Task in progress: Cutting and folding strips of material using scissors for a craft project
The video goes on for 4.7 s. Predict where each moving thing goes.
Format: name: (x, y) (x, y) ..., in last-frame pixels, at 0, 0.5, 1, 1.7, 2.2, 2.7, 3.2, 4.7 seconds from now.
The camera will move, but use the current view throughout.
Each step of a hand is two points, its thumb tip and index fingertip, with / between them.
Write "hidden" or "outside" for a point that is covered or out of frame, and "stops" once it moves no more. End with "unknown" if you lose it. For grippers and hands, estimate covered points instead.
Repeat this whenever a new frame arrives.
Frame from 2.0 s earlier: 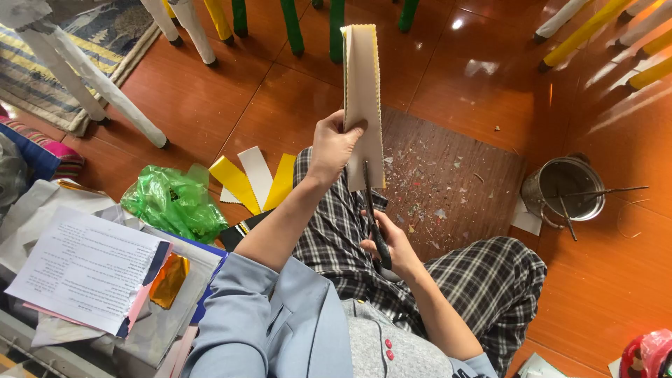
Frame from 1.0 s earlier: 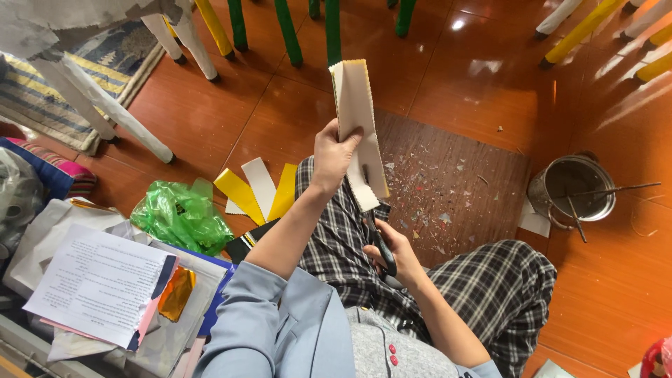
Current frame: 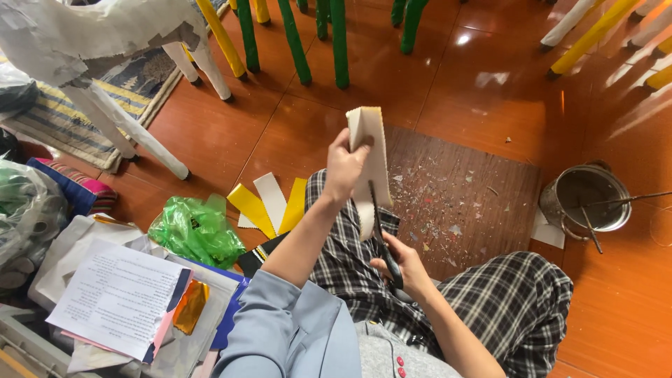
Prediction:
black-handled pinking shears: (382, 244) (385, 238) (385, 239) (388, 240) (396, 237) (400, 224) (398, 232) (470, 201)
narrow white zigzag-edged paper stack: (371, 166) (375, 179) (379, 194) (382, 199) (396, 197) (390, 203) (394, 203) (394, 235)
left hand: (374, 143)/(371, 137) (379, 147)/(376, 149) (385, 151)/(379, 154) (388, 156)/(383, 158) (392, 173)/(387, 174) (400, 182)/(396, 183) (405, 197)/(428, 192) (415, 226)/(416, 236)
right hand: (372, 263)/(376, 233) (370, 257)/(375, 227) (372, 259)/(376, 230) (369, 260)/(377, 231) (379, 248)/(388, 222) (384, 241)/(395, 211) (381, 252)/(384, 244) (401, 215)/(397, 205)

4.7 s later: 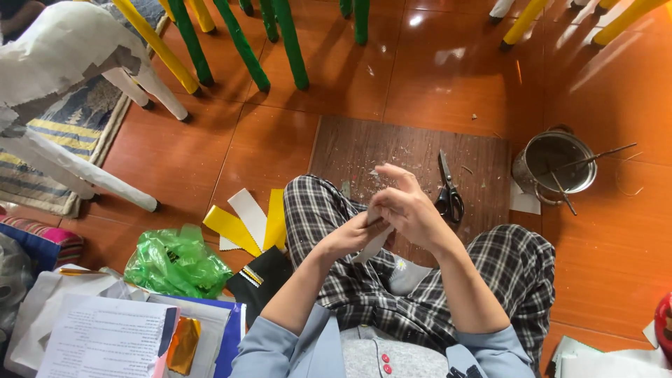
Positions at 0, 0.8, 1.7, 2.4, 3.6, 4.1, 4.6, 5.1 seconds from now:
narrow white zigzag-edged paper stack: (375, 233) (384, 213) (386, 208) (327, 199) (248, 160) (253, 151) (250, 158) (250, 158)
bunch of yellow and white paper strips: (248, 220) (248, 220) (248, 220) (248, 220) (248, 220) (248, 220) (241, 216) (234, 221)
left hand: (394, 221)/(397, 230) (389, 218)/(400, 208) (357, 236)/(364, 235) (324, 203)/(330, 193) (246, 179)/(249, 179) (247, 171)/(234, 166) (285, 212)/(273, 214) (257, 217)/(237, 220)
right hand: (378, 212)/(373, 204) (390, 205)/(385, 197) (408, 184)/(408, 179) (440, 195)/(444, 195) (449, 223)/(464, 221) (449, 217)/(465, 215) (445, 210)/(461, 209) (445, 210)/(461, 209)

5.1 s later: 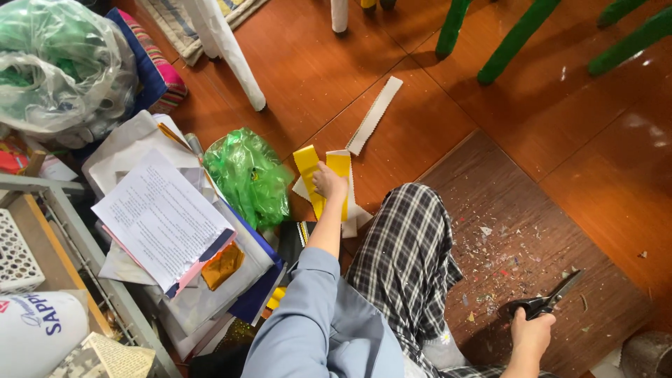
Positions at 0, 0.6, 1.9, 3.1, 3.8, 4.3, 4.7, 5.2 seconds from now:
bunch of yellow and white paper strips: (326, 176) (316, 183) (469, 272) outside outside stops
wide white paper strip with yellow backing: (358, 217) (358, 217) (358, 217) (358, 217) (358, 217) (358, 217) (315, 243) outside
left hand: (343, 177)/(324, 167) (312, 175)/(303, 176) (464, 256)/(466, 246) unknown
right hand: (521, 308)/(539, 320) (522, 308)/(538, 320) (481, 304)/(508, 270) outside outside (534, 354)/(530, 345) (525, 350)/(528, 341) (485, 303)/(479, 285)

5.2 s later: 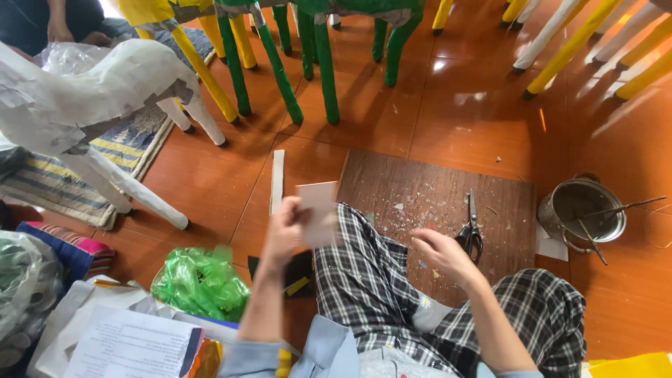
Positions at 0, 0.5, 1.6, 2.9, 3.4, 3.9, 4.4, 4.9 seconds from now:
black-handled pinking shears: (470, 231) (470, 231) (470, 231) (470, 231) (470, 231) (461, 229) (463, 218) (417, 274)
wide white paper strip with yellow backing: (317, 213) (381, 217) (364, 249) (405, 261) (433, 284) (443, 313) (411, 294) (356, 293)
black paper sheet: (294, 276) (294, 276) (273, 270) (128, 366) stops
left hand: (313, 212)/(310, 204) (336, 191)/(331, 190) (302, 254)/(289, 248) (307, 283)/(313, 278) (374, 222)/(383, 208) (364, 232)/(371, 224) (368, 226)/(370, 212) (335, 222)/(338, 201)
right hand: (418, 240)/(410, 233) (386, 248)/(381, 238) (420, 257)/(419, 252) (427, 248)/(426, 231) (409, 268)/(403, 261) (471, 236)/(470, 229) (456, 235)/(470, 218) (441, 312)/(400, 260)

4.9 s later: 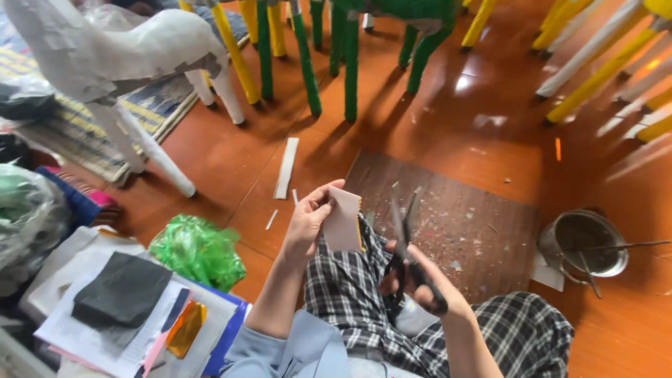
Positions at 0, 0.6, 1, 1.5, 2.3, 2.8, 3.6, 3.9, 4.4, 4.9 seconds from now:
black-handled pinking shears: (404, 255) (379, 269) (381, 267) (375, 273) (370, 264) (411, 240) (415, 237) (413, 238) (419, 239) (404, 248)
wide white paper strip with yellow backing: (342, 220) (340, 218) (337, 216) (337, 217) (346, 229) (367, 225) (388, 276) (390, 275) (385, 254) (381, 260)
left hand: (336, 200)/(342, 183) (331, 200)/(338, 182) (328, 198)/(333, 181) (328, 202)/(335, 185) (339, 208)/(351, 196) (352, 220)/(358, 202) (390, 237)/(388, 216) (395, 233)/(394, 219) (372, 233)/(381, 219) (369, 228)/(368, 210)
right hand: (421, 292)/(391, 244) (379, 301)/(366, 263) (386, 297)/(369, 260) (384, 299)/(362, 268) (389, 282)/(352, 268) (380, 257)/(408, 220) (399, 254)/(401, 228) (395, 255)/(398, 227) (392, 251)/(413, 225) (397, 250)/(414, 230)

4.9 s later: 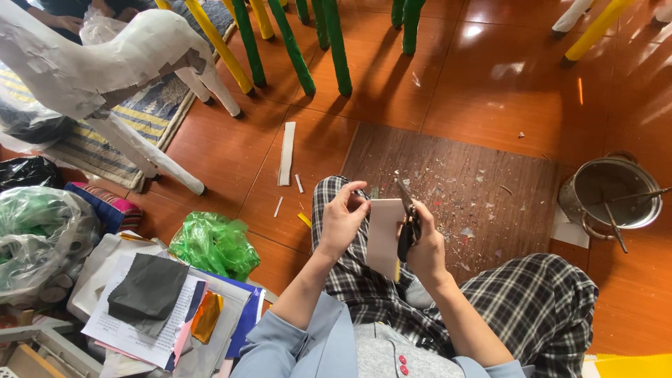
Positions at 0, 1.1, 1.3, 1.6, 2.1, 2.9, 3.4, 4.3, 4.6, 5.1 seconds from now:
black-handled pinking shears: (407, 220) (392, 243) (367, 264) (318, 281) (334, 269) (324, 275) (328, 281) (507, 249) stops
wide white paper strip with yellow backing: (384, 236) (351, 183) (334, 180) (326, 203) (335, 216) (342, 213) (330, 218) (351, 239) (357, 277) (391, 200)
left hand: (368, 205)/(365, 186) (344, 172)/(342, 169) (324, 172)/(323, 169) (324, 188)/(328, 179) (336, 210)/(345, 197) (340, 207)/(347, 193) (333, 217)/(348, 207) (354, 238)/(369, 237) (380, 270)/(388, 271) (356, 171)/(356, 164)
right hand: (401, 224)/(415, 201) (390, 251)/(404, 209) (385, 267)/(382, 233) (375, 294)/(364, 256) (369, 286)/(365, 249) (363, 279)/(362, 250) (367, 280)/(367, 243) (440, 216)/(439, 198) (384, 261)/(378, 258) (428, 195)/(424, 195)

